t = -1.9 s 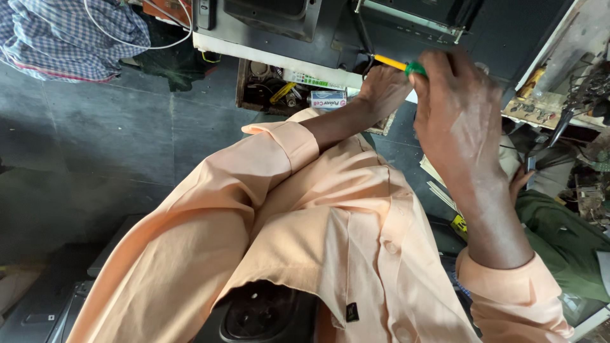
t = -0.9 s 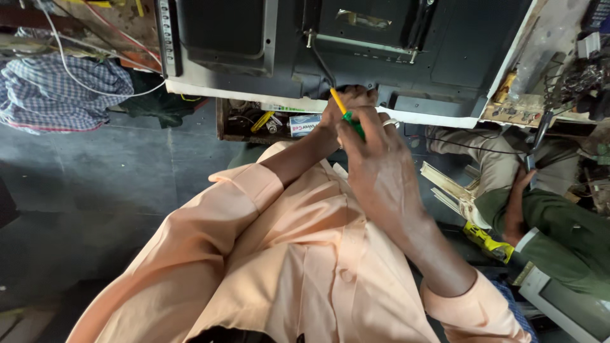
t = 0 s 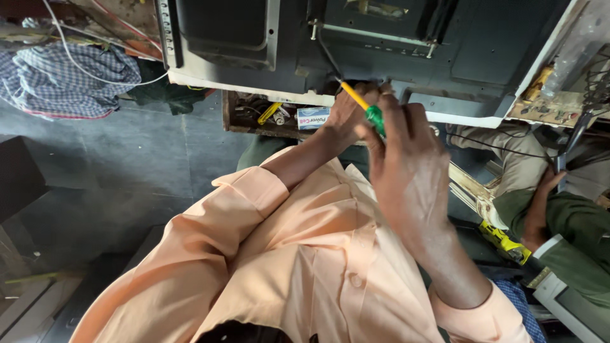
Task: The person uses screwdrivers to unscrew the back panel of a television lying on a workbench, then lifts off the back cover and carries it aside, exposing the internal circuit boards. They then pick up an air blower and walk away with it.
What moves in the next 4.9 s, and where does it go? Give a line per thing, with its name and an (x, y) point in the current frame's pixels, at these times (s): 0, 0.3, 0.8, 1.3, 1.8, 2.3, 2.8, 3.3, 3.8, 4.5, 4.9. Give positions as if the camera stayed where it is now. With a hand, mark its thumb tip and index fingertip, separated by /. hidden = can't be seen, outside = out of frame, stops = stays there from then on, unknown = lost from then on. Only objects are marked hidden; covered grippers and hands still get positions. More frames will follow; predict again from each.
green-handled screwdriver with yellow shaft: (366, 107) (359, 103) (355, 106) (350, 108) (355, 133) (347, 125) (347, 126) (340, 122) (335, 123) (334, 127) (328, 127)
black power cord: (335, 69) (336, 91) (332, 95) (336, 92) stops
left hand: (384, 115)/(387, 94) (347, 127)/(347, 125) (320, 82)/(324, 80) (322, 78)/(325, 77) (334, 79)/(330, 73) (337, 77)/(332, 70) (333, 77)/(331, 76) (333, 75)/(332, 75) (329, 74)/(334, 72) (331, 76)/(333, 76) (333, 69)/(335, 69)
right hand: (368, 133)/(382, 105) (362, 129)/(375, 109) (359, 124)/(375, 110) (360, 133)/(368, 106) (366, 147)/(378, 142) (359, 138)/(368, 131) (350, 140)/(369, 141) (354, 152)/(355, 118) (344, 143)/(350, 127) (343, 142)/(351, 130) (342, 143)/(344, 126)

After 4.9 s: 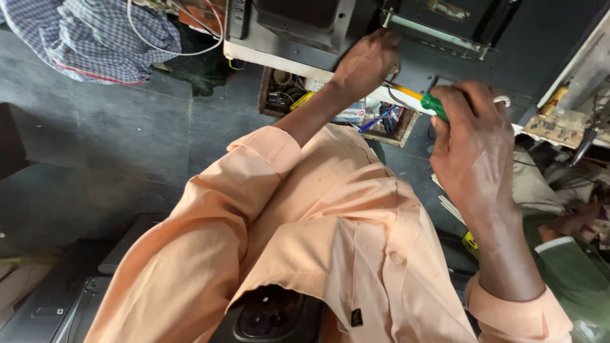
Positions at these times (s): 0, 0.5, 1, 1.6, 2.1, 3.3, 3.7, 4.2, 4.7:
green-handled screwdriver with yellow shaft: (421, 98) (420, 101) (424, 101) (425, 103) (448, 121) (421, 132) (426, 133) (432, 133) (428, 129)
black power cord: (393, 81) (390, 79) (391, 79) (390, 80) (392, 82) (397, 56) (402, 58) (406, 58) (401, 60)
left hand: (387, 60)/(390, 60) (392, 68)/(390, 59) (388, 72)/(382, 64) (387, 70)/(384, 64) (394, 68)/(387, 59) (368, 77)/(379, 79) (375, 76)/(382, 79) stops
right hand: (433, 114)/(439, 97) (426, 117)/(442, 102) (427, 121)/(443, 96) (441, 124)/(436, 108) (437, 114)/(440, 104) (386, 91)/(390, 83) (387, 92)/(393, 83) (393, 92)/(399, 82) (388, 93)/(393, 85)

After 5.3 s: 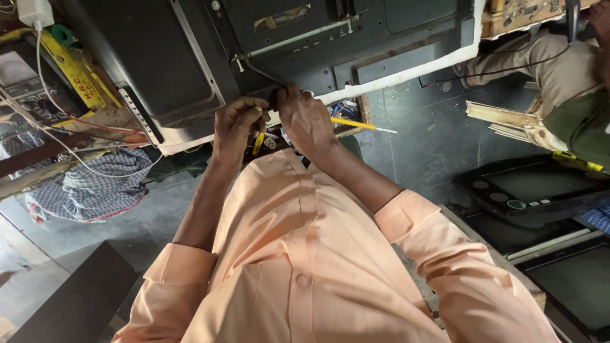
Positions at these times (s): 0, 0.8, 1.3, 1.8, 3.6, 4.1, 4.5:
green-handled screwdriver with yellow shaft: (345, 122) (337, 116) (339, 116) (331, 118) (351, 108) stops
black television back cover: (295, 38) (295, 38) (295, 38) (295, 38) (295, 38) (282, 6) (285, 13)
black power cord: (276, 82) (272, 80) (275, 81) (294, 89) stops
left hand: (258, 110)/(266, 106) (248, 101)/(264, 100) (223, 90)/(261, 96) (274, 102)/(284, 113) outside (283, 102)/(246, 60) (224, 136)/(219, 99)
right hand: (290, 111)/(287, 100) (283, 112)/(278, 101) (284, 114)/(280, 94) (311, 108)/(312, 95) (456, 96)/(456, 85) (432, 78)/(438, 37) (420, 74)/(423, 46)

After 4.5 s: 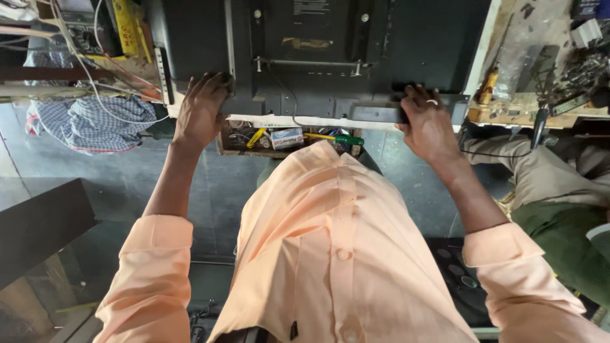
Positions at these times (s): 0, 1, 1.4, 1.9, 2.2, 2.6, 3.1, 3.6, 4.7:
black television back cover: (309, 40) (314, 36) (320, 28) (320, 27) (320, 27) (318, 28) (321, 27) (318, 28) (317, 21)
left hand: (222, 117)/(229, 85) (219, 116)/(220, 90) (217, 111)/(227, 83) (221, 120)/(222, 81) (219, 105)/(226, 73) (173, 63)/(147, 53) (156, 58)/(151, 60) (172, 61)/(140, 51) (202, 67)/(206, 82)
right hand: (398, 127)/(405, 105) (400, 128)/(397, 95) (403, 130)/(402, 91) (400, 128)/(400, 91) (399, 127)/(398, 89) (401, 127)/(399, 91) (399, 126)/(399, 87) stops

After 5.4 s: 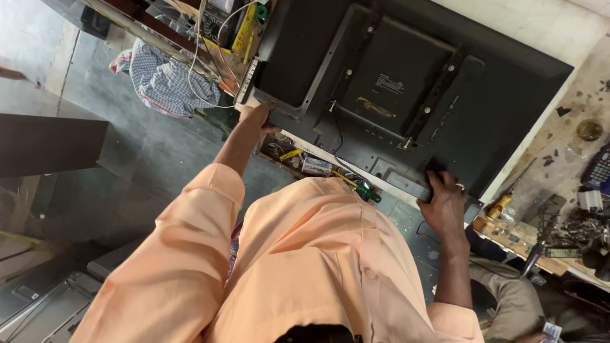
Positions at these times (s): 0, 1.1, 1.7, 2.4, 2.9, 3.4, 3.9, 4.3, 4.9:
black television back cover: (381, 98) (374, 104) (364, 116) (371, 155) (382, 164) (383, 159) (378, 153) (367, 147) (344, 148)
left hand: (275, 99)/(269, 109) (267, 110)/(257, 113) (259, 116)/(249, 118) (258, 131)/(252, 123) (260, 129)/(250, 119) (264, 122)/(247, 105) (263, 121)/(255, 103) (253, 118)/(246, 103) (224, 145)/(219, 139)
right hand: (417, 202)/(429, 171) (416, 204)/(427, 175) (411, 216)/(415, 186) (377, 233)/(394, 214) (369, 233)/(384, 221) (358, 227)/(377, 216) (352, 229)/(374, 216) (353, 234)/(371, 216) (354, 235)/(366, 210)

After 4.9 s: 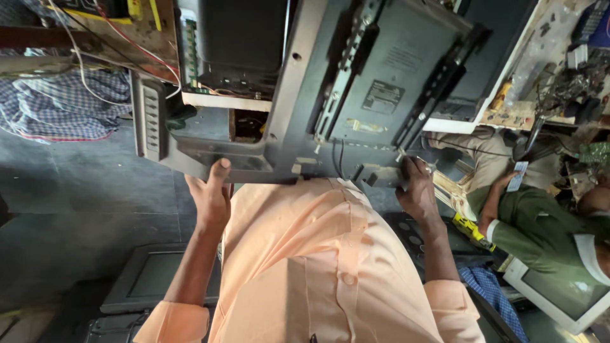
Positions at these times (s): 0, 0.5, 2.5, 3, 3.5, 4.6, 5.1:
black television back cover: (367, 105) (394, 113) (388, 73) (369, 63) (370, 65) (383, 40) (392, 62)
black power cord: (337, 160) (337, 160) (337, 160) (337, 160) (340, 121) (309, 137) (448, 148)
left hand: (225, 163)/(208, 154) (257, 138)/(243, 106) (231, 85)/(252, 88) (231, 93)/(258, 97) (235, 85)/(263, 93) (223, 82)/(241, 87) (231, 93)/(233, 78)
right hand: (399, 187)/(403, 159) (385, 181)/(401, 163) (503, 136)/(520, 122) (411, 157)/(423, 138) (408, 145)/(409, 141) (424, 200)/(411, 194) (466, 192)/(459, 176)

